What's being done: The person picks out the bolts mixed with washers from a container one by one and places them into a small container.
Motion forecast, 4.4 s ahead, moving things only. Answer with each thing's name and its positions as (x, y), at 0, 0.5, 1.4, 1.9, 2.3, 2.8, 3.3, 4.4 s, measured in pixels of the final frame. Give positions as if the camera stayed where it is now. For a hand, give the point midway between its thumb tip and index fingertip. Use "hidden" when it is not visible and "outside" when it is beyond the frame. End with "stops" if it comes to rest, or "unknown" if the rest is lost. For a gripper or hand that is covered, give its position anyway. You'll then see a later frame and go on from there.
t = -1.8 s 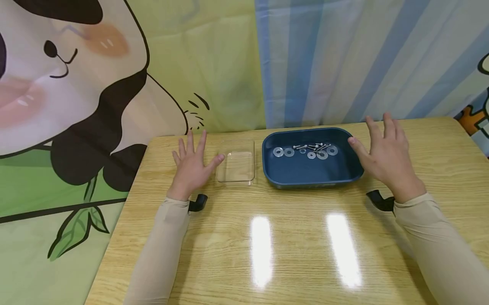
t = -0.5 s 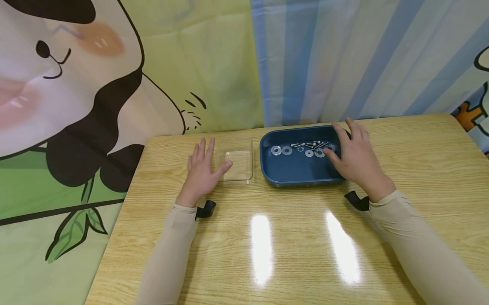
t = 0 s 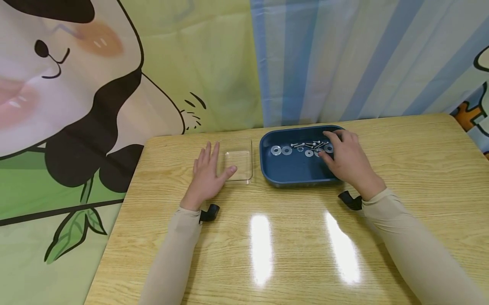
right hand: (322, 143) (317, 146) (315, 150) (314, 153) (315, 154) (316, 155) (316, 152) (307, 152)

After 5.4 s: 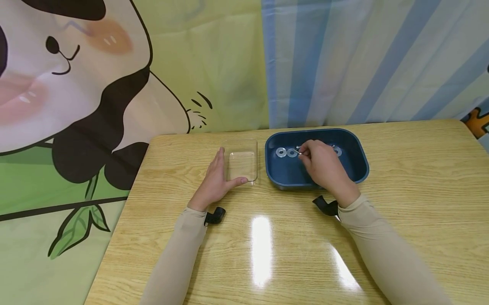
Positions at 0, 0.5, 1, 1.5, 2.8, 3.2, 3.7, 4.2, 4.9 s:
thin silver bolt: (299, 152) (289, 154) (279, 156) (269, 159) (253, 161) (252, 161) (254, 164) (232, 176) hidden
right hand: (299, 155) (290, 157) (280, 159) (270, 162) (253, 164) (252, 165) (252, 165) (253, 162) (263, 161)

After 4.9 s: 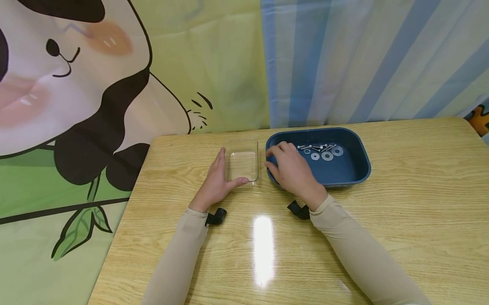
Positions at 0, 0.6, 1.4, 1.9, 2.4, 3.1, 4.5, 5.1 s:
right hand: (264, 161) (279, 155) (292, 149) (300, 147) (306, 146) (312, 147) (317, 157) (317, 156)

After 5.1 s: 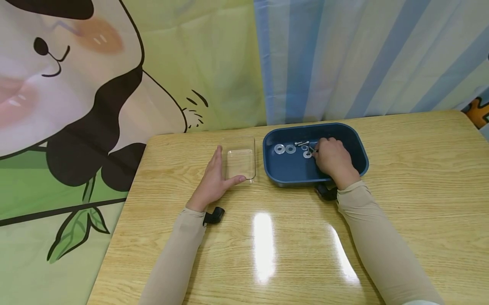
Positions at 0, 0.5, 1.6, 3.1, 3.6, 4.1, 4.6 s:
thick silver bolt: (313, 149) (312, 146) (309, 141) (287, 146) (278, 151) (267, 153) (254, 160)
right hand: (314, 152) (315, 150) (312, 144) (289, 150) (280, 154) (268, 156) (255, 164)

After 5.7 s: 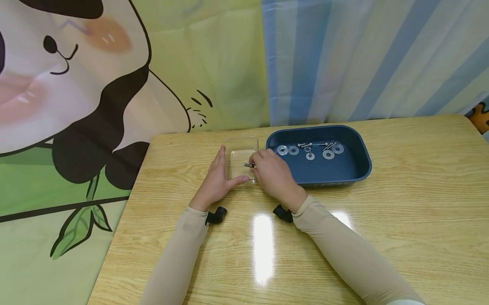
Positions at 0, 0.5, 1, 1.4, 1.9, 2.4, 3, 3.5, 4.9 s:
right hand: (249, 167) (249, 168) (249, 166) (251, 165) (259, 164) (270, 160) (285, 154) (298, 152) (310, 154)

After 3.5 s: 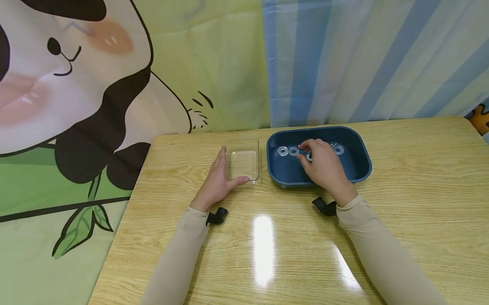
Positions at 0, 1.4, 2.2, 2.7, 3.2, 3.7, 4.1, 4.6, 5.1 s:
thin silver bolt: hidden hidden (311, 153) (311, 153) (307, 151) (302, 149) (297, 148) (290, 150) (282, 153)
right hand: (298, 153) (310, 154) (312, 155) (313, 155) (310, 153) (303, 152) (299, 151) (291, 153) (281, 155)

